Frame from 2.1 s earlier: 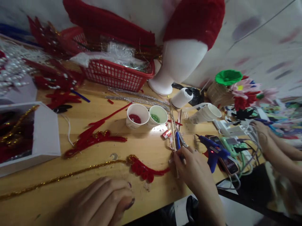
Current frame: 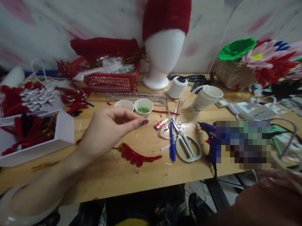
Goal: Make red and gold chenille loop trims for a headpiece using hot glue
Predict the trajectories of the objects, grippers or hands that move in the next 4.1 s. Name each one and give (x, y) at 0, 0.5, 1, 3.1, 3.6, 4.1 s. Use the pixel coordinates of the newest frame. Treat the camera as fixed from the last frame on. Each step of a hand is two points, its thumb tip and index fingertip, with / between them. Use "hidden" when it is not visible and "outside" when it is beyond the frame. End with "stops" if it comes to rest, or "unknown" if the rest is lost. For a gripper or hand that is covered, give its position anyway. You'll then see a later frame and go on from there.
thin wooden stick: (209, 162) (275, 196) (216, 171) (141, 138) (143, 136) (145, 134)
left hand: (147, 119)/(143, 120) (166, 93)/(154, 103) (134, 108)/(134, 110) (130, 174)/(133, 159) (127, 168)/(130, 154) (126, 163)/(130, 154)

